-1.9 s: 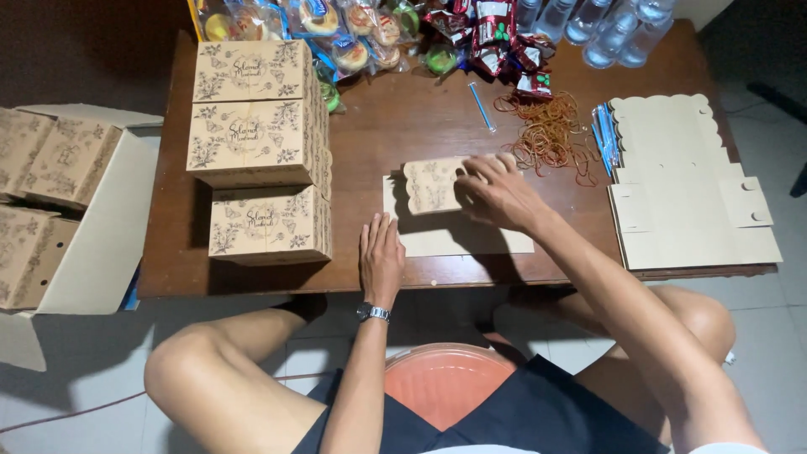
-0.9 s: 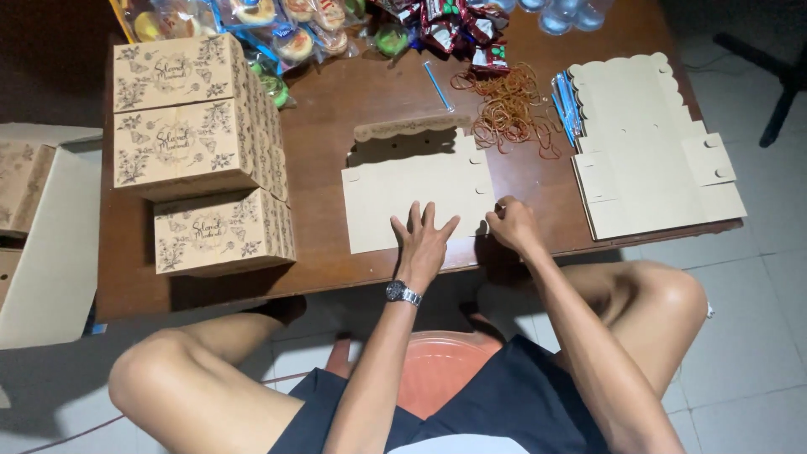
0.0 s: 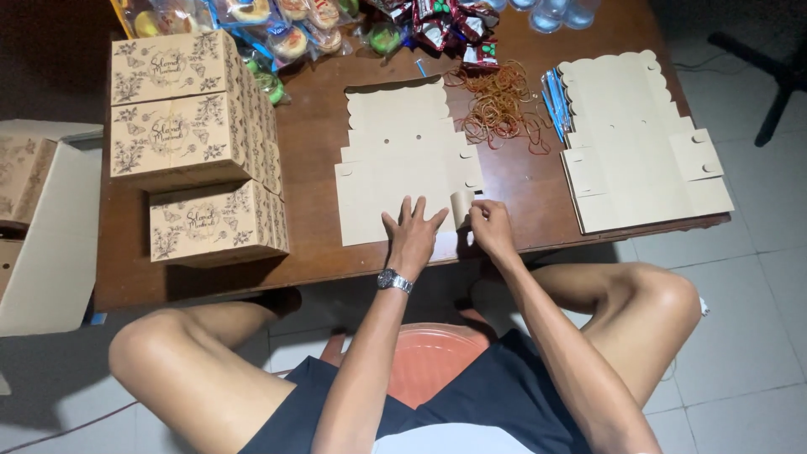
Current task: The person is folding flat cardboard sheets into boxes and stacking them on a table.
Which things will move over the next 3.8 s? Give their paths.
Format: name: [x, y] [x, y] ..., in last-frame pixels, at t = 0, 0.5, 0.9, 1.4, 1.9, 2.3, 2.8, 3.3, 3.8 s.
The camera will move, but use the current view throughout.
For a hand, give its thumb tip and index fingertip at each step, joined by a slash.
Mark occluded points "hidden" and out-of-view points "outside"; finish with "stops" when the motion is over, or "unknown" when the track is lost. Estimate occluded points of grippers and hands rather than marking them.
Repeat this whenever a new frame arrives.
left hand: [432, 233]/[445, 213] [432, 234]/[431, 201] [432, 235]/[438, 184] [442, 235]/[436, 209] [445, 232]/[436, 210] [445, 234]/[436, 211] [442, 232]/[436, 213] [440, 222]/[435, 213] [439, 222]/[433, 203]
right hand: [472, 209]/[470, 203] [455, 213]/[453, 207] [446, 221]/[450, 204] [450, 219]/[448, 200] [455, 235]/[451, 218] [454, 248]/[452, 228] [453, 219]/[448, 207] [469, 191]/[472, 186] [460, 192]/[449, 184]

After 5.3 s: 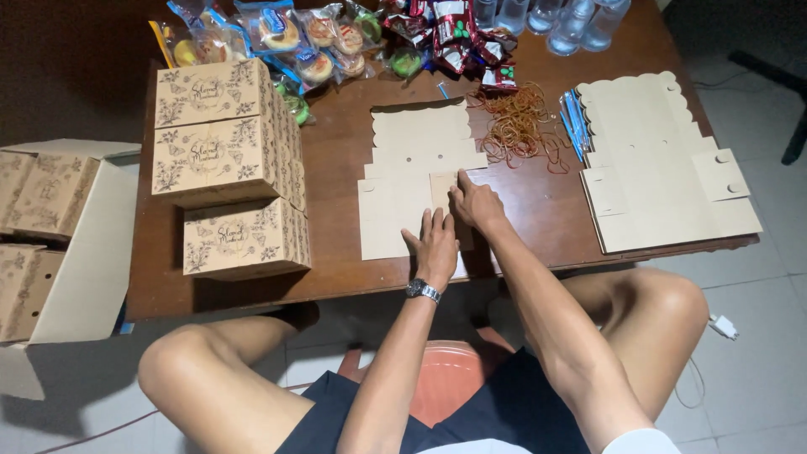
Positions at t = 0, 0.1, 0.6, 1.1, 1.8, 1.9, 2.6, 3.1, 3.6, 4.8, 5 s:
left hand: [454, 242]/[450, 217] [455, 241]/[451, 217] [453, 240]/[449, 217] [458, 239]/[450, 217] [446, 248]/[446, 225] [443, 256]/[449, 226] [398, 255]/[355, 246] [398, 257]/[360, 251] [407, 260]/[374, 241] [414, 249]/[404, 225] [417, 248]/[406, 225]
right hand: [452, 186]/[461, 175] [453, 185]/[461, 172] [460, 218]/[465, 206] [466, 257]/[469, 242] [447, 208]/[447, 188] [436, 205]/[443, 186] [430, 208]/[433, 185] [430, 209]/[434, 184] [410, 216]/[434, 186] [404, 227]/[430, 189] [406, 225]/[430, 188]

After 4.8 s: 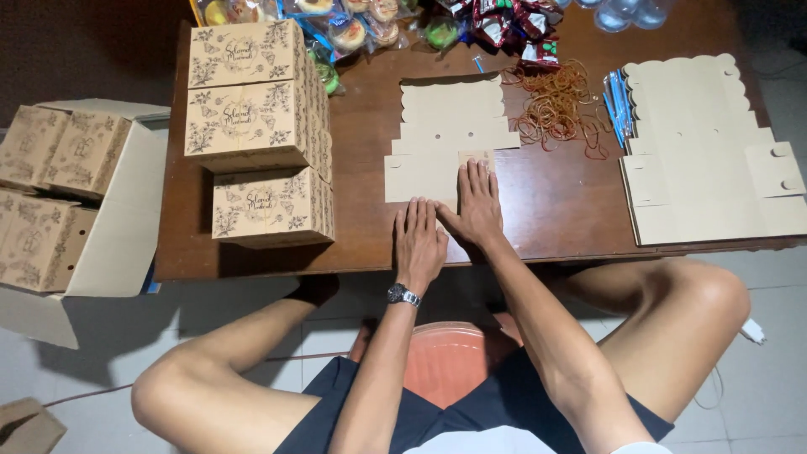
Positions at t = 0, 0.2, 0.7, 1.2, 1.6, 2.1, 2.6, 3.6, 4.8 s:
left hand: [441, 228]/[432, 203] [444, 228]/[434, 203] [446, 250]/[433, 225] [447, 269]/[435, 244] [408, 219]/[379, 200] [413, 214]/[387, 196] [441, 215]/[427, 183] [446, 205]/[430, 184] [447, 207]/[430, 187]

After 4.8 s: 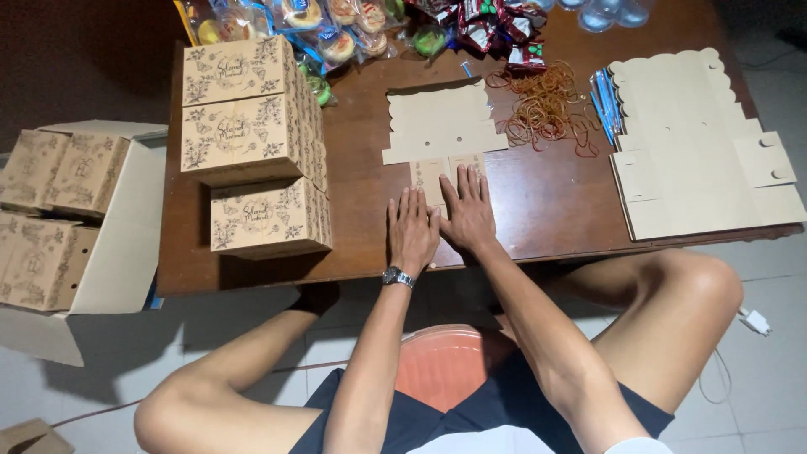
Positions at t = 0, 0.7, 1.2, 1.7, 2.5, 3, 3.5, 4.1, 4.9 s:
printed brown cardboard box blank: [445, 158] [440, 168] [454, 193] stops
left hand: [440, 209]/[422, 190] [417, 243]/[407, 221] [423, 255]/[422, 235] [435, 254]/[438, 231] [442, 230]/[424, 226] [417, 222]/[417, 218] [418, 236]/[414, 226] [408, 245]/[389, 223] [389, 224]/[392, 211]
right hand: [427, 209]/[441, 177] [443, 226]/[448, 190] [458, 215]/[478, 213] [464, 219]/[467, 204] [466, 218]/[470, 203] [465, 218]/[469, 202] [447, 221]/[458, 191] [446, 221]/[451, 195] [446, 220]/[451, 194]

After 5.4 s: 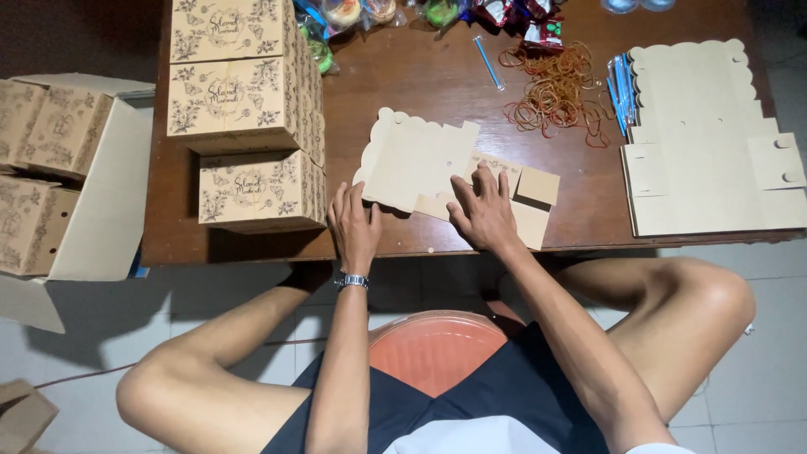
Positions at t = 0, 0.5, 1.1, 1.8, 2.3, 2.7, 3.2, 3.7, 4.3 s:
left hand: [372, 207]/[363, 184] [377, 199]/[369, 196] [402, 209]/[371, 194] [389, 209]/[372, 198] [366, 199]/[365, 195] [364, 220]/[345, 208] [373, 218]/[362, 196] [365, 202]/[363, 194] [384, 211]/[374, 221]

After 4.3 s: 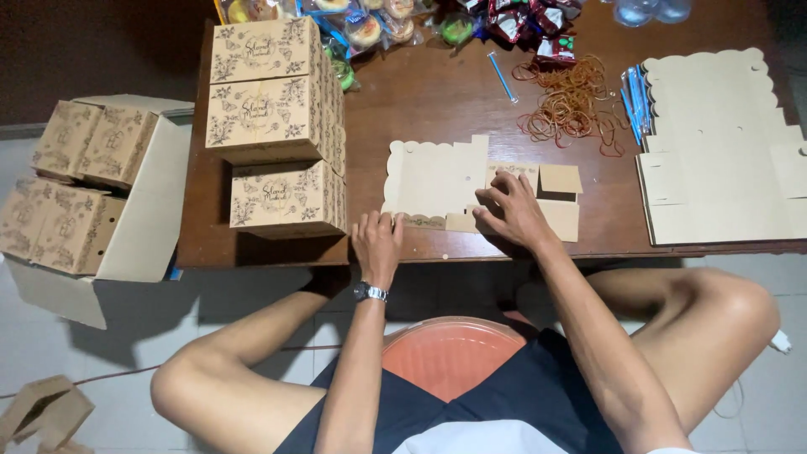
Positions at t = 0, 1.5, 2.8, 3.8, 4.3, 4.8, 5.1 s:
left hand: [400, 216]/[390, 226] [428, 210]/[434, 175] [439, 193]/[455, 181] [439, 193]/[455, 179] [429, 208]/[432, 186] [425, 209]/[429, 194] [440, 221]/[431, 185]
right hand: [476, 210]/[477, 194] [483, 183]/[470, 140] [463, 184]/[458, 174] [471, 188]/[477, 176] [447, 191]/[447, 167] [432, 188]/[415, 171] [462, 182]/[432, 167]

